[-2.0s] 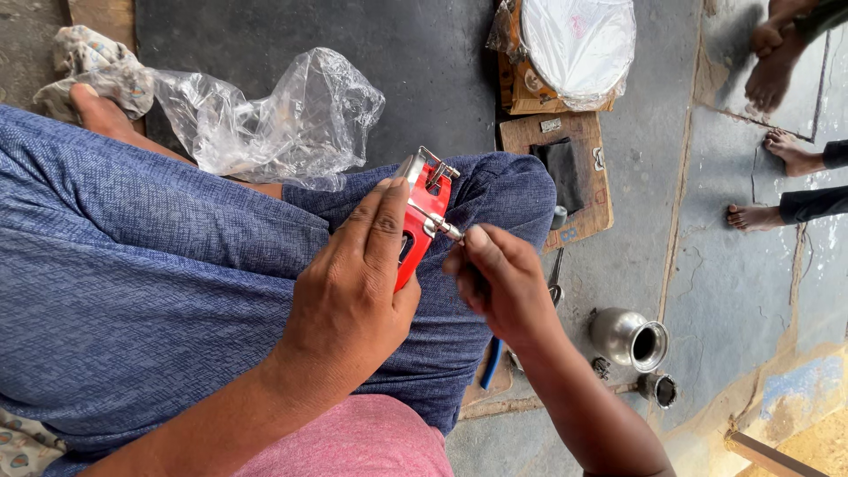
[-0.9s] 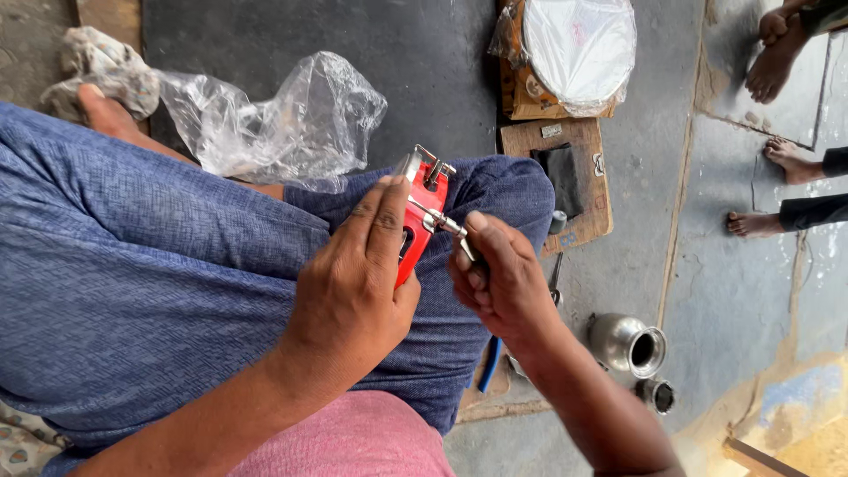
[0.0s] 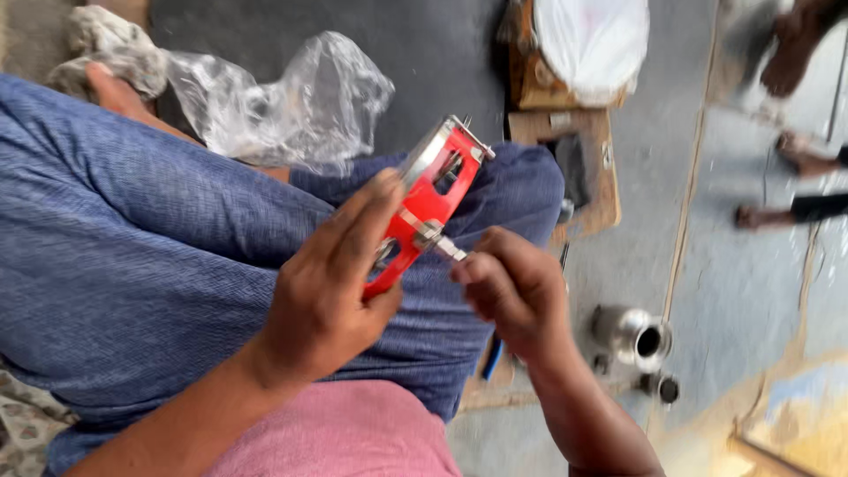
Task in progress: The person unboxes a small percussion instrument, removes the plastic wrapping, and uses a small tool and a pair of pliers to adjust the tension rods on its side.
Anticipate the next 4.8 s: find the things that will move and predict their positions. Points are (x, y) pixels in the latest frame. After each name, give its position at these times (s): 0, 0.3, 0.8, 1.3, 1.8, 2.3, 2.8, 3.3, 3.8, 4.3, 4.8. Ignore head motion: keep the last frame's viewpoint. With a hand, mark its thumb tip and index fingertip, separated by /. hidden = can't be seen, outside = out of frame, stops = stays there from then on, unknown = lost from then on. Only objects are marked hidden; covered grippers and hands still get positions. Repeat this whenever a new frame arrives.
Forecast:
red tambourine with white head: (416, 209) (405, 229) (400, 238) (401, 234) (399, 237) (392, 224) (397, 226) (392, 233) (394, 242) (392, 249) (409, 237)
small metal tuning key: (453, 253) (417, 329) (463, 267) (445, 247) (460, 253) (446, 229) (447, 233) (422, 317) (396, 341) (457, 295) (464, 259)
left hand: (387, 269)/(383, 195) (424, 297)/(375, 175) (406, 278)/(388, 184) (404, 278)/(381, 183) (413, 282)/(391, 190) (402, 265)/(370, 172) (401, 265)/(375, 174) (383, 311)/(359, 253) (369, 319)/(350, 265) (381, 323)/(355, 245) (406, 286)/(420, 198)
right hand: (469, 261)/(466, 284) (407, 339)/(420, 331) (474, 279)/(473, 274) (447, 257)/(455, 256) (467, 258)/(475, 249) (445, 240)/(458, 229) (438, 251)/(464, 220) (429, 326)/(443, 316) (400, 361)/(411, 348) (462, 308)/(459, 311) (468, 271)/(477, 261)

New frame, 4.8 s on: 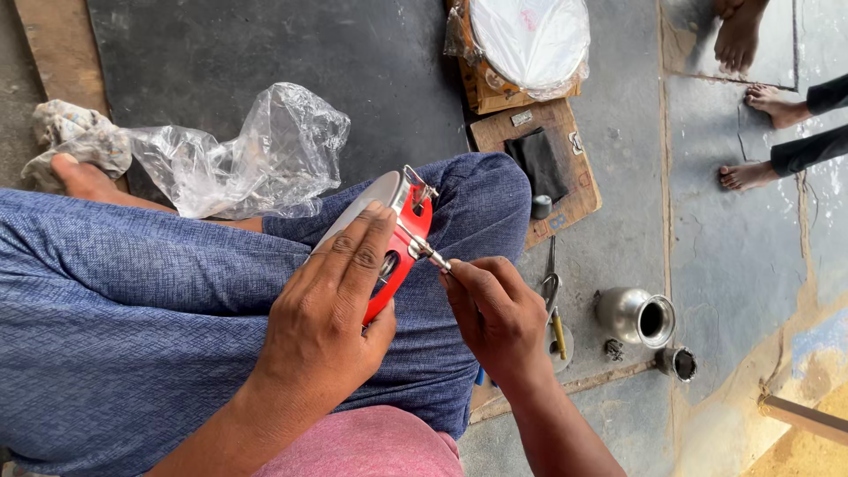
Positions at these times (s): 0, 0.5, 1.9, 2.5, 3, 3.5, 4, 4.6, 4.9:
red tambourine with white head: (380, 249) (382, 243) (372, 237) (370, 232) (321, 235) (364, 260) (382, 218) (395, 165) (339, 143)
small metal tuning key: (441, 264) (433, 246) (437, 255) (422, 242) (417, 348) (418, 356) (419, 365) stops
left hand: (385, 298)/(384, 210) (375, 289)/(369, 196) (376, 291)/(364, 201) (363, 284)/(351, 191) (292, 278)/(273, 177) (365, 397)/(403, 379) (241, 262)/(299, 240) (272, 219)/(338, 180) (180, 178)/(254, 130)
right hand: (447, 275)/(454, 265) (438, 253)/(444, 239) (456, 230)/(431, 248) (436, 233)/(429, 269) (432, 349)/(446, 362) (481, 252)/(440, 249) (497, 225)/(455, 203) (482, 334)/(541, 211) (486, 317)/(538, 189)

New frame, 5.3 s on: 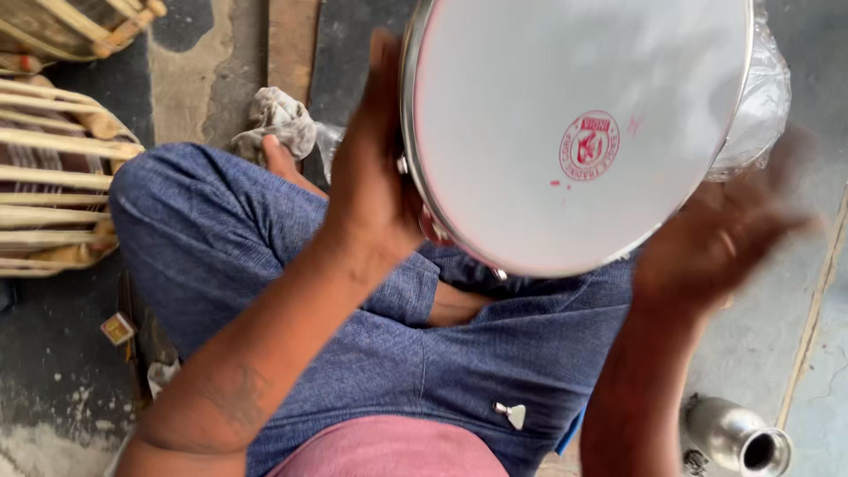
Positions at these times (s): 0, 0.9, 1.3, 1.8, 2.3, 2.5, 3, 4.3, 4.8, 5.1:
red tambourine with white head: (572, 113) (652, 120) (581, 243) (520, 316) (528, 313) (556, 310) (542, 256) (501, 253) (476, 236) (509, 228)
clear plastic bag: (329, 146) (329, 146) (432, 72) (440, 151) (465, 183) (519, 87) (482, 123) (435, 223) (430, 218) (498, 215)
left hand: (378, 86)/(460, 111) (459, 154)/(453, 154) (485, 95)/(477, 103) (533, 252)/(526, 236) (566, 318)/(569, 305) (523, 336)/(550, 318) (412, 296)/(405, 301) (411, 332)/(397, 335) (436, 355)/(428, 353) (479, 345)/(450, 303)
right hand: (784, 244)/(765, 160) (730, 182)/(746, 139) (663, 355)/(714, 274) (528, 369)/(579, 287) (520, 353)/(576, 278) (618, 361)/(679, 271) (665, 276)/(636, 247) (598, 264)/(572, 253) (572, 260)/(561, 242) (589, 271)/(612, 239)

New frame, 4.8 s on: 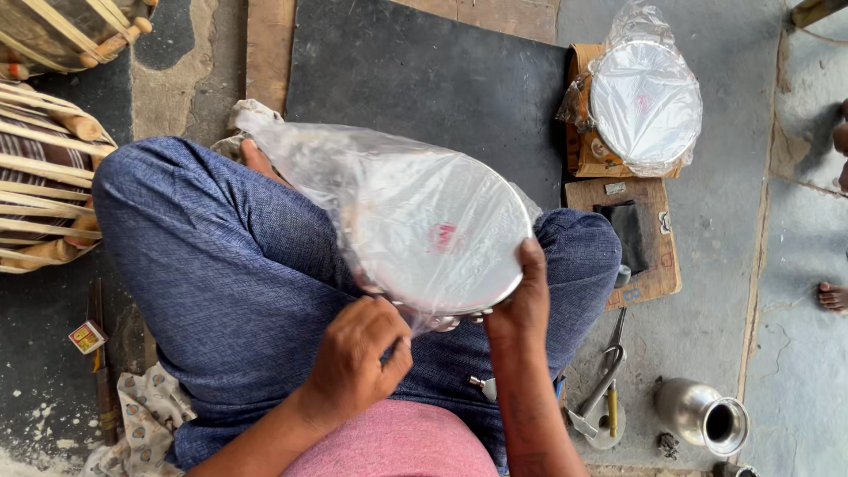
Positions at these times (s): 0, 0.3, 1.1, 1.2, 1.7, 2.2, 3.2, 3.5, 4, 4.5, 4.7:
red tambourine with white head: (440, 235) (463, 216) (487, 213) (466, 214) (433, 161) (379, 104) (395, 113) (382, 112) (436, 170) (375, 207) (389, 246)
clear plastic bag: (391, 209) (445, 197) (479, 203) (475, 212) (462, 170) (389, 98) (399, 112) (389, 113) (445, 173) (379, 232) (389, 260)
left hand: (406, 335)/(398, 331) (444, 319)/(415, 283) (479, 340)/(475, 331) (501, 347)/(502, 337) (493, 282)/(481, 245) (304, 17)/(304, 33) (338, 71)/(341, 75) (316, 68)/(318, 71) (412, 145)/(427, 148) (415, 330)/(424, 308) (402, 341)/(404, 324)
right hand: (524, 244)/(517, 234) (534, 245)/(553, 219) (564, 257)/(586, 225) (533, 254)/(564, 225) (442, 203)/(485, 177) (467, 135)/(484, 103) (435, 131)/(450, 129) (432, 162)/(446, 118) (462, 211)/(462, 197) (415, 262)/(401, 250) (397, 297)/(393, 274)

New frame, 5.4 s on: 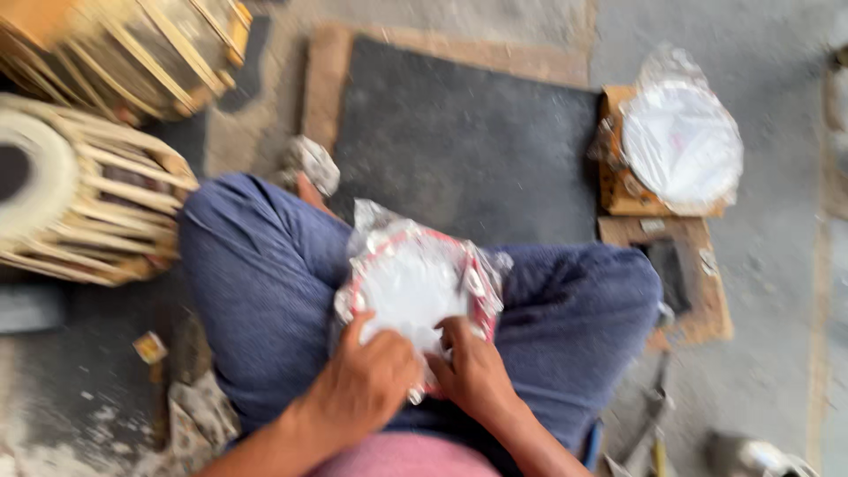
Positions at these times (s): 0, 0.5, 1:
red tambourine with white head: (417, 299) (422, 302) (430, 315)
clear plastic bag: (417, 291) (425, 293) (431, 307)
left hand: (409, 386)/(412, 370) (411, 391)/(395, 378) (411, 365)/(435, 319)
right hand: (433, 359)/(444, 330) (413, 401)/(424, 375) (440, 388)/(452, 329)

